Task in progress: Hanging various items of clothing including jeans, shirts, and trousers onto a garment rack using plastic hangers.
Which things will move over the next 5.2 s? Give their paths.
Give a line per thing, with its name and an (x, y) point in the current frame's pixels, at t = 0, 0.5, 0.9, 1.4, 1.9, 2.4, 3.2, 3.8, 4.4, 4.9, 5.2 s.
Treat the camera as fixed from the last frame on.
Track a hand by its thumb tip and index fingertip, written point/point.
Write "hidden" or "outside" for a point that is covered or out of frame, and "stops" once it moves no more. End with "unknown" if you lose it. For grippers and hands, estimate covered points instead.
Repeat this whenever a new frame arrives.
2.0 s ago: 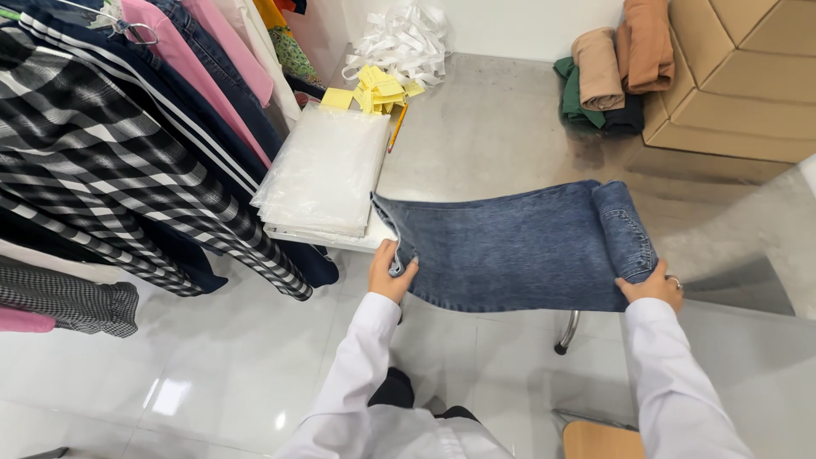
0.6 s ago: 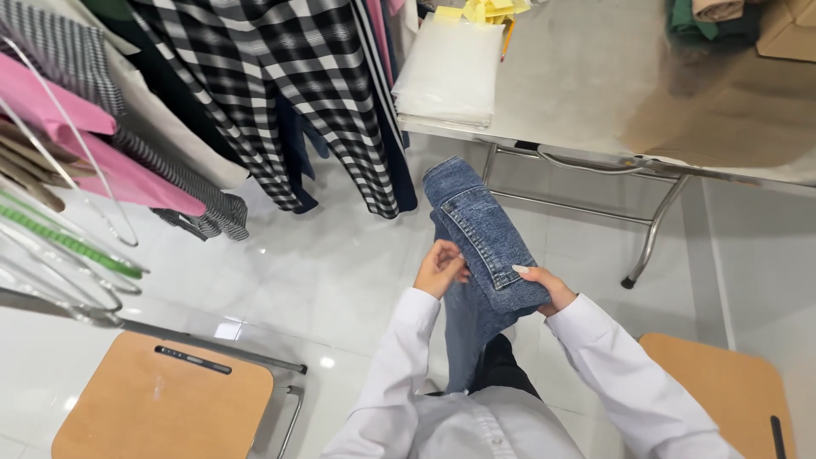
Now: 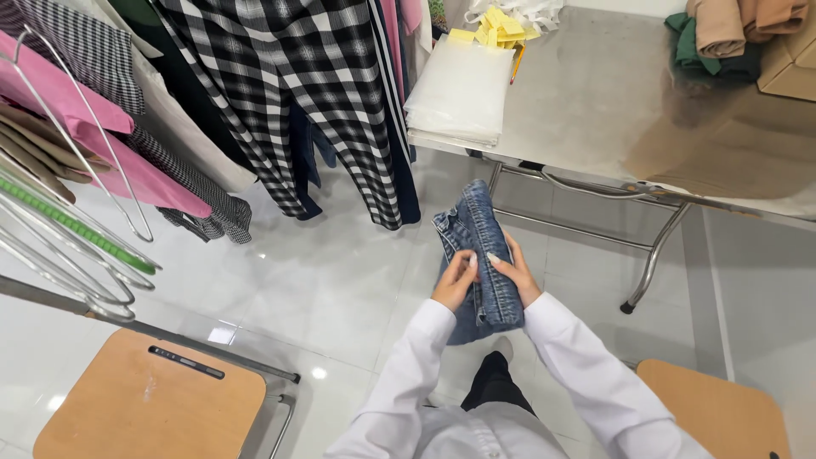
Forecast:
blue denim jeans: (482, 265) (480, 270) (475, 261) (464, 252) (480, 238) (465, 256) (328, 311) (275, 320) (291, 283) (393, 270) (435, 260)
white wire hanger: (83, 140) (83, 140) (83, 140) (83, 140) (83, 140) (83, 140) (83, 140) (102, 117) (149, 73) (363, 170) (417, 179)
left hand: (475, 259)/(479, 254) (479, 261)/(428, 239) (470, 240)/(452, 245) (468, 196)/(448, 200) (394, 228)/(392, 228) (334, 247)/(334, 251) (255, 256)/(253, 256) (237, 266)/(236, 259) (242, 249)/(239, 245) (278, 223)/(265, 222) (311, 207)/(285, 195)
right hand: (491, 255)/(500, 228) (503, 245)/(501, 245) (505, 247)/(504, 235) (494, 239)/(498, 237) (539, 185)/(540, 180) (557, 155)/(553, 144) (266, 218)/(250, 214) (232, 214)/(242, 233) (279, 151)/(272, 174) (509, 166)/(496, 191) (571, 174)/(553, 199)

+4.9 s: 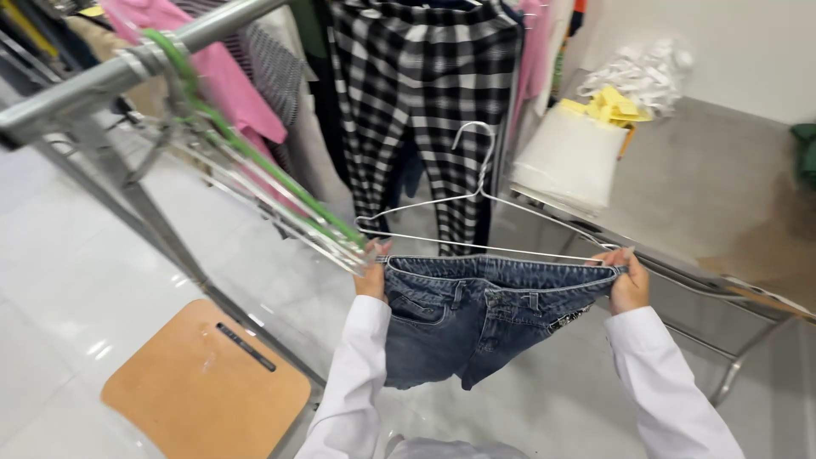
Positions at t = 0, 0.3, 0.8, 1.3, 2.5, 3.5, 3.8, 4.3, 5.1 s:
blue denim jeans: (482, 316) (528, 318) (573, 339) (583, 355) (564, 328) (554, 342) (539, 316) (501, 281) (417, 130)
white wire hanger: (482, 217) (537, 237) (577, 249) (606, 257) (626, 258) (586, 281) (562, 242) (508, 200) (423, 28)
left hand: (379, 244)/(365, 240) (422, 238)/(401, 222) (453, 230)/(448, 231) (471, 234)/(469, 240) (477, 269)/(473, 269) (471, 270)/(460, 285) (437, 259)/(444, 253) (415, 204)/(403, 213) (363, 98)/(358, 96)
right hand: (627, 244)/(606, 265) (692, 266)/(664, 286) (711, 315)/(712, 343) (740, 337)/(726, 352) (719, 296)/(714, 298) (706, 319)/(668, 322) (668, 279)/(638, 264) (620, 219)/(590, 228) (482, 60)/(485, 76)

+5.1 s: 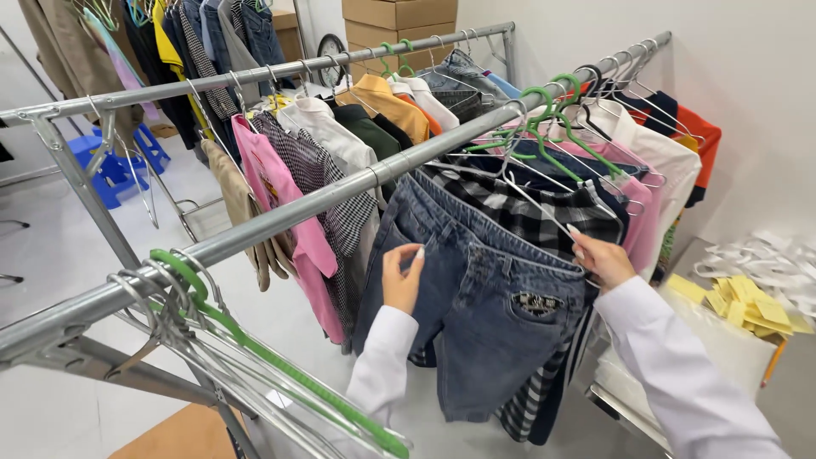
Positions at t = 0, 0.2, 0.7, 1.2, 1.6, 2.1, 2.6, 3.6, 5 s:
blue denim jeans: (478, 293) (460, 280) (474, 285) stops
white wire hanger: (504, 191) (486, 174) (497, 200) stops
left hand: (422, 254)/(419, 250) (423, 258)/(423, 257) (444, 277)/(446, 278) (520, 301)/(520, 301) (711, 375)/(708, 375) outside outside outside outside
right hand: (568, 236)/(571, 254) (543, 214)/(545, 236) (597, 244)/(594, 241) (758, 350)/(742, 341) outside outside outside outside outside

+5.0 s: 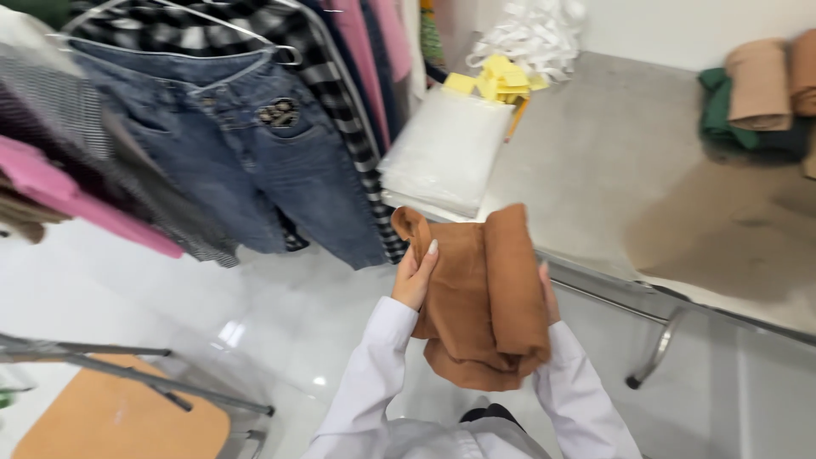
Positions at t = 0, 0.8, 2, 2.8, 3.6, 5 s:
brown T-shirt: (478, 296) (329, 333) (325, 311) (366, 358) (351, 359) (213, 368)
left hand: (435, 246)/(432, 227) (217, 271)/(216, 266) (294, 302)/(303, 287) (368, 367)/(361, 323) (327, 296)/(349, 288) (150, 345)/(158, 332)
right hand: (536, 269)/(513, 266) (458, 304)/(438, 302) (355, 334)/(384, 285) (399, 300)/(406, 286) (372, 359)/(376, 342) (236, 254)/(237, 266)

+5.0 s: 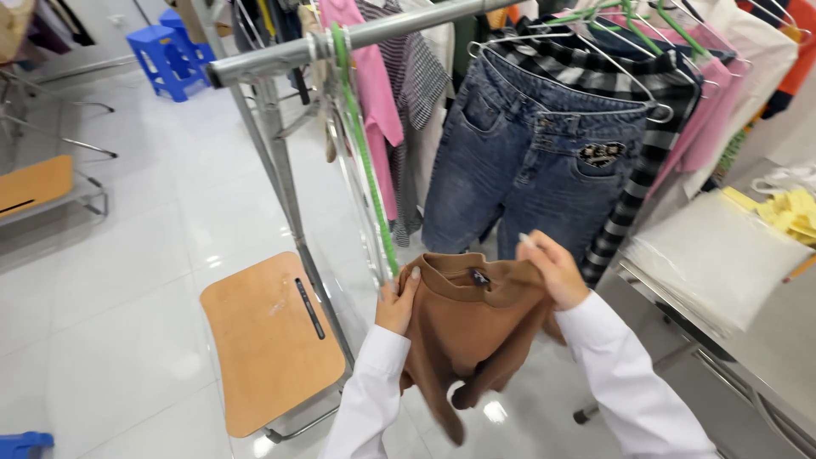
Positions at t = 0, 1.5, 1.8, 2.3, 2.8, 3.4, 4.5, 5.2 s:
brown T-shirt: (472, 325) (438, 332) (438, 333) (432, 331) (461, 321) (538, 369) (528, 375) (541, 390)
green plastic hanger: (363, 153) (363, 153) (372, 166) (375, 160) (443, 156) (627, 236) (564, 341) (606, 348)
left hand: (410, 277)/(409, 270) (426, 273)/(422, 282) (426, 271)/(427, 276) (424, 269)/(427, 265) (420, 266)/(428, 268) (504, 285)/(506, 284) (516, 279)/(514, 286) (507, 263)/(503, 273)
right hand: (525, 246)/(517, 256) (419, 218)/(420, 223) (428, 222)/(435, 202) (432, 218)/(447, 226) (499, 250)/(509, 263) (644, 327)/(643, 302) (593, 369)/(582, 367) (675, 380)/(669, 391)

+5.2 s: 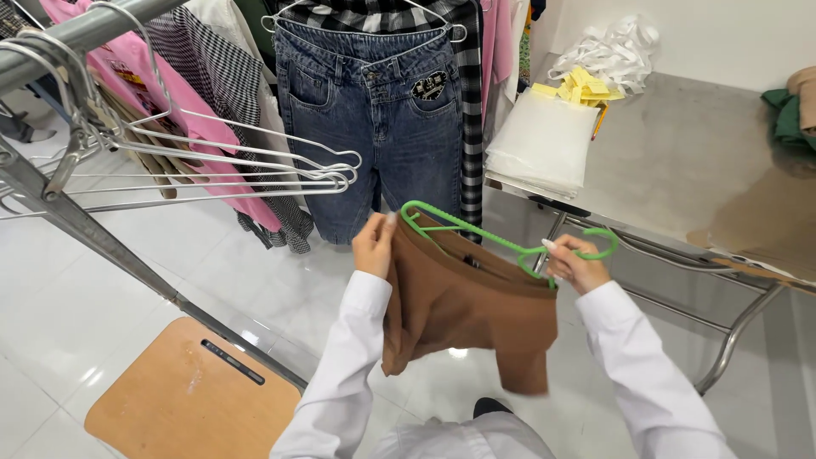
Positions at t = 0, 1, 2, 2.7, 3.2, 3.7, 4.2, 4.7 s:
brown T-shirt: (465, 306) (514, 308) (490, 288) (480, 275) (448, 216) (356, 87) (370, 96) (370, 96)
green plastic hanger: (491, 245) (531, 242) (484, 215) (495, 198) (426, 128) outside (337, 4) (337, 4)
left hand: (392, 216)/(394, 226) (453, 241)/(454, 236) (421, 225)/(414, 222) (431, 211)/(424, 211) (409, 161)/(396, 141) (349, 111)/(346, 104) (348, 145)/(349, 142) (406, 213)/(410, 212)
right hand: (549, 244)/(549, 255) (546, 212)/(555, 211) (591, 271)/(585, 253) (565, 248)/(567, 242) (482, 182)/(483, 177) (401, 64)/(403, 59) (446, 78)/(459, 52) (566, 234)/(571, 224)

